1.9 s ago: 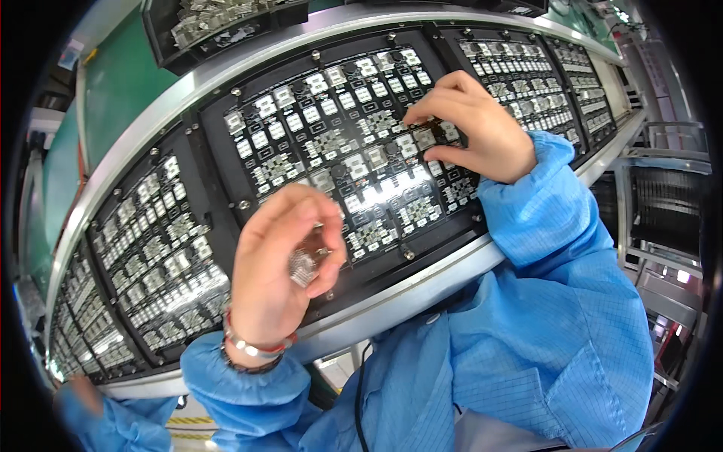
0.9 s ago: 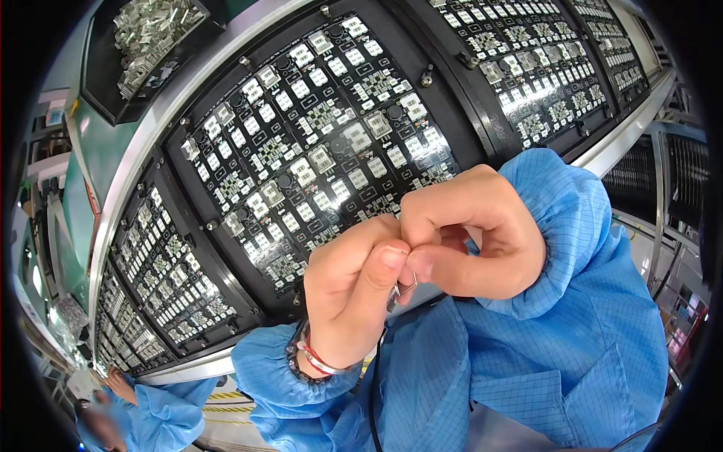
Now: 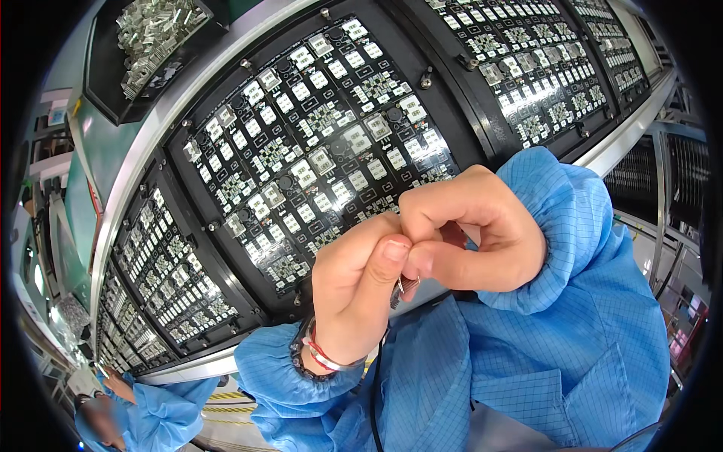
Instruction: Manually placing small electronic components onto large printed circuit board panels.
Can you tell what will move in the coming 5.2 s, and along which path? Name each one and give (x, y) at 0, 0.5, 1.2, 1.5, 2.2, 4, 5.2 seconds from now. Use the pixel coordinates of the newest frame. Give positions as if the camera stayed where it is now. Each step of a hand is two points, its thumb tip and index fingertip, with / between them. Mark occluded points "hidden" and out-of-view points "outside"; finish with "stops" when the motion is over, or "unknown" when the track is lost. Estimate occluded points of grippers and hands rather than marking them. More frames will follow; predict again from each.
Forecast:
black carrier tray: hidden hidden hidden hidden hidden (299, 352) (504, 403)
left hand: (393, 237)/(416, 261) (398, 222)/(405, 250) (497, 180)/(478, 226) outside (88, 92)/(120, 65) (263, 383)/(263, 385) outside
right hand: (413, 265)/(456, 261) (410, 248)/(449, 255) (533, 198)/(531, 222) (542, 150)/(539, 178) (593, 107)/(587, 108) outside (669, 310)/(667, 301)

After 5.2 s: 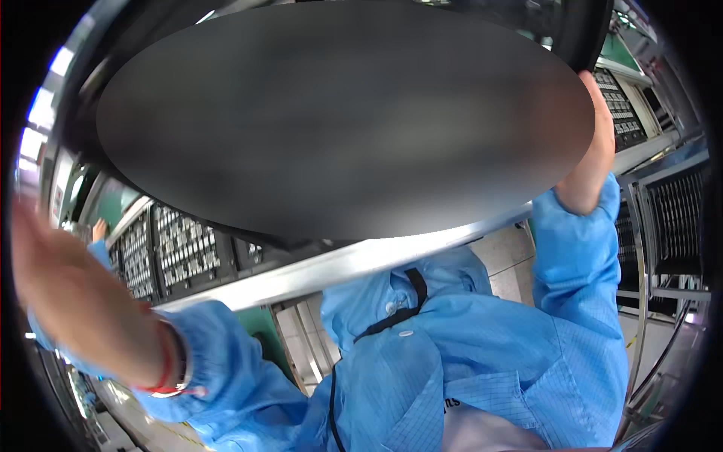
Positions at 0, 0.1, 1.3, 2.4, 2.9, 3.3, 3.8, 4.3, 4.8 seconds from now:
black carrier tray: (339, 124) (396, 155) (461, 132) (452, 111) stops
printed circuit board panel: outside outside outside outside (400, 6) (404, 30) (446, 118) (475, 119) (460, 110)
left hand: (62, 237)/(44, 211) (129, 222)/(141, 174) (417, 102)/(419, 116) (385, 150)/(396, 114) (407, 155)/(426, 137) (362, 72)/(370, 56) (387, 113)/(390, 93) (402, 137)/(395, 95) (429, 171)/(434, 144)
right hand: (574, 70)/(544, 55) (598, 100)/(573, 97) (528, 99)/(528, 104) (535, 91)/(531, 81) (461, 2)/(455, 7) (472, 66)/(452, 43) (553, 103)/(531, 94) (540, 118)/(536, 99) (527, 123)/(523, 99)

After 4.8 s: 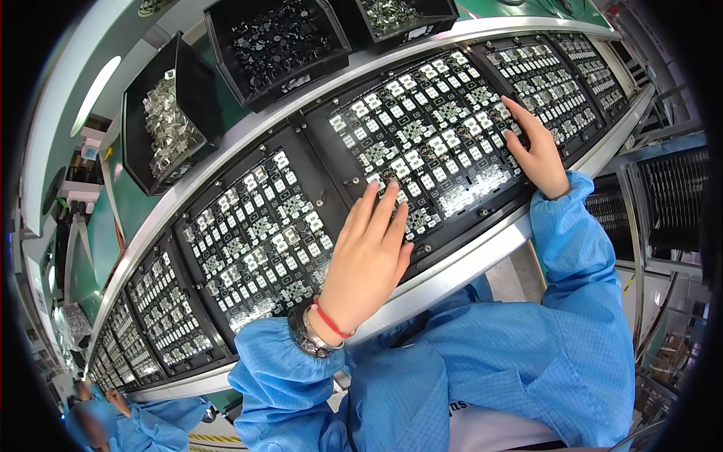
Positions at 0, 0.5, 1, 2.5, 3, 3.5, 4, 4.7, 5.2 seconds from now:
printed circuit board panel: (427, 141) (421, 149) (414, 160) stops
left hand: (402, 244)/(403, 207) (407, 259)/(395, 216) (401, 249)/(393, 216) (321, 134)/(328, 117) (336, 175)/(342, 144) (307, 73)/(322, 64) (303, 61)/(306, 55) (291, 77)/(295, 66) (308, 124)/(312, 111)
right hand: (508, 135)/(503, 101) (490, 221)/(471, 190) (516, 186)/(498, 156) (402, 86)/(391, 80) (444, 60)/(446, 56) (410, 15)/(412, 10) (384, 16)/(376, 16) (362, 72)/(352, 69) (353, 123)/(345, 113)

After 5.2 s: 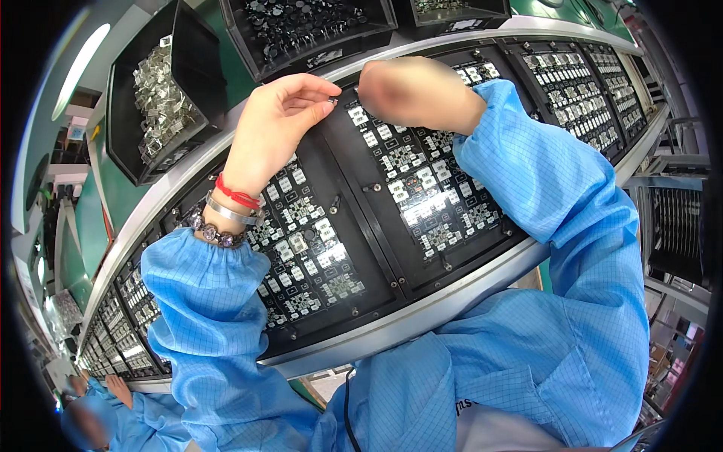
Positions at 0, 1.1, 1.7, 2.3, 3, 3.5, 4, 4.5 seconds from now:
left hand: (332, 107)/(337, 91) (362, 109)/(368, 101) (320, 18)/(342, 4) (310, 32)/(300, 33) (381, 69)/(395, 63) (404, 177)/(413, 168) (396, 188)/(418, 178) (403, 191)/(424, 179)
right hand: (382, 109)/(374, 97) outside (427, 5)/(424, 6) (424, 178)/(417, 173) (432, 191)/(424, 179) outside (421, 0)/outside outside

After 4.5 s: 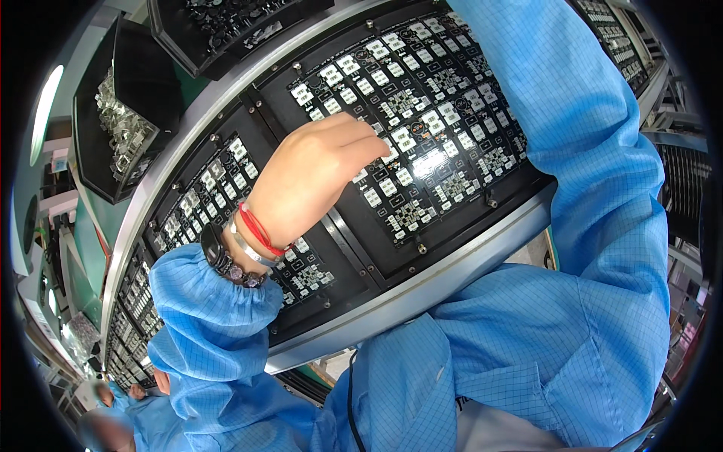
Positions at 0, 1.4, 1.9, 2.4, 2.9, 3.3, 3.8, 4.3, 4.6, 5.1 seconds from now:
left hand: (357, 167)/(379, 150) (263, 7)/outside (319, 19)/outside (336, 46)/(348, 36) (350, 53)/(370, 24) (354, 58)/(388, 32) (323, 11)/(345, 6) outside (258, 9)/(271, 3) outside
right hand: outside (373, 54)/(370, 50) outside outside outside outside (445, 57)/(442, 47) (437, 117)/(432, 106) (428, 137)/(424, 126) (428, 124)/(422, 107)

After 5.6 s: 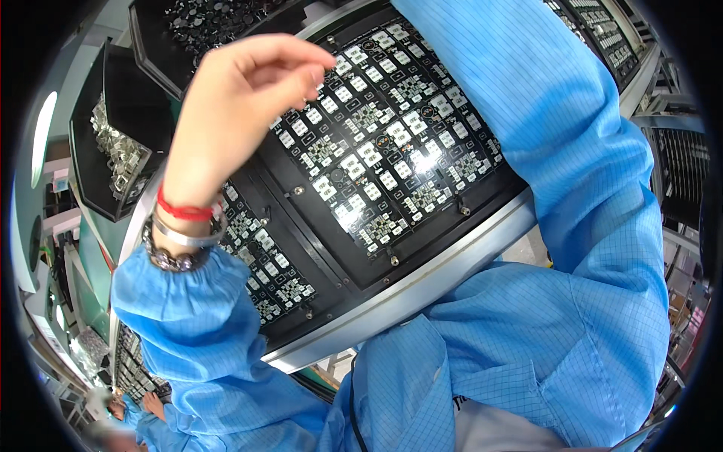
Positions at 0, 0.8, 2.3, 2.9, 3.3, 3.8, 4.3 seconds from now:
left hand: (318, 71)/(328, 64) (358, 124)/(380, 111) (365, 147)/(392, 118) (293, 19)/(298, 5) (237, 32)/(249, 20) (236, 23)/(238, 19) (247, 3)/outside
right hand: outside outside outside (380, 22)/(365, 19) (386, 46)/(372, 48) (377, 40)/(362, 24) outside

